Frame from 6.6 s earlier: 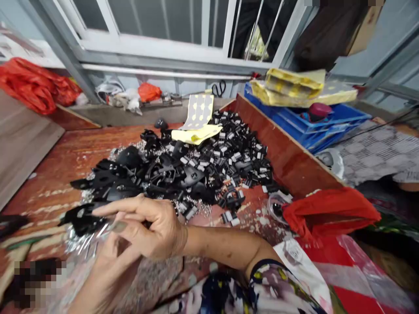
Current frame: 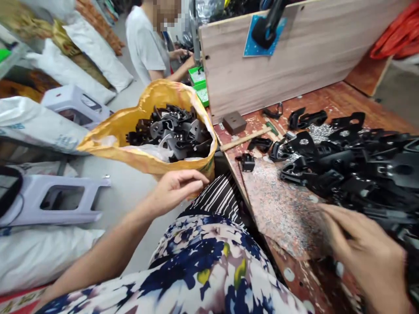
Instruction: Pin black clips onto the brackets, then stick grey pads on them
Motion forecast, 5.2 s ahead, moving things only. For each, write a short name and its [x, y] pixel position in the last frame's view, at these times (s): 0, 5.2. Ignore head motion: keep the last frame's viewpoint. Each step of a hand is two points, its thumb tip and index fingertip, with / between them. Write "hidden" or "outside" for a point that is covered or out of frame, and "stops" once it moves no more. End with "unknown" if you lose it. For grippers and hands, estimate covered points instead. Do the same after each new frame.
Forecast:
right hand: [318, 217]/[310, 204] outside

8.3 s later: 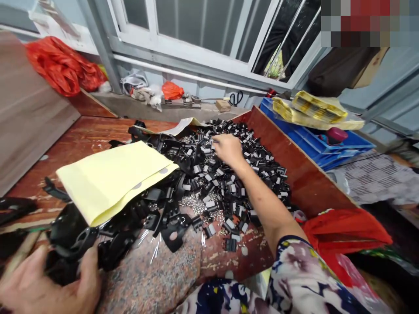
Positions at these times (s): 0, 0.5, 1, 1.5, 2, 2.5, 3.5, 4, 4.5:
long yellow sheet of grey pads: [115, 177] [115, 177] [115, 177] [115, 177] [115, 177] [115, 177] [115, 177] [103, 175] [92, 235]
speckled pink stone slab: [157, 270] [157, 270] [157, 270] [157, 270] [157, 270] [159, 277] [177, 238] stops
right hand: [211, 145]/[209, 140] [244, 142]/[241, 141] [153, 276]/[132, 287] outside outside [159, 284]/[139, 266] [168, 180]/[165, 185] [125, 165]/[106, 162] [124, 215]/[113, 203]

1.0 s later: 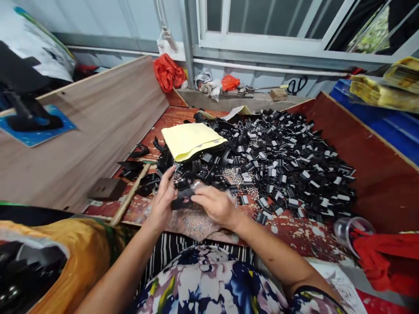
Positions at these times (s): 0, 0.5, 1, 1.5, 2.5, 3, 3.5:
long yellow sheet of grey pads: [192, 140] [192, 140] [192, 140] [192, 140] [192, 140] [179, 140] [178, 162]
speckled pink stone slab: [193, 220] [193, 220] [193, 220] [201, 216] [215, 202] stops
left hand: [178, 190]/[178, 173] [151, 193]/[146, 187] [162, 211]/[158, 213] [168, 206]/[162, 205] [178, 178]/[184, 168] [172, 197]/[178, 191] unknown
right hand: [203, 201]/[192, 200] [185, 257]/[179, 230] [194, 247]/[184, 231] [202, 217]/[192, 201] [219, 146]/[215, 152] [193, 134]/[183, 131] [200, 145]/[193, 141]

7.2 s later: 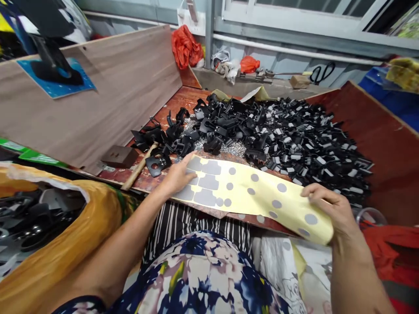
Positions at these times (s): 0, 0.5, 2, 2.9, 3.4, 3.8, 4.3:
long yellow sheet of grey pads: [252, 194] [239, 188] [237, 191] stops
black bracket with round hole and clip: hidden hidden [200, 184] [211, 173] [210, 171] [208, 183] [210, 187]
grey pad with round hole: [205, 198] [205, 198] [205, 198] [205, 198] [197, 209] [221, 196] [214, 193]
left hand: [194, 175]/[196, 152] [210, 183]/[215, 165] [214, 182]/[206, 182] [217, 174]/[214, 161] [216, 175]/[213, 161] [207, 169]/[213, 167] [200, 168]/[214, 172]
right hand: [307, 199]/[306, 204] [243, 198]/[242, 182] [224, 185]/[219, 186] [234, 205]/[228, 190] [210, 227]/[201, 220] [229, 190]/[237, 186] [224, 186]/[229, 185]

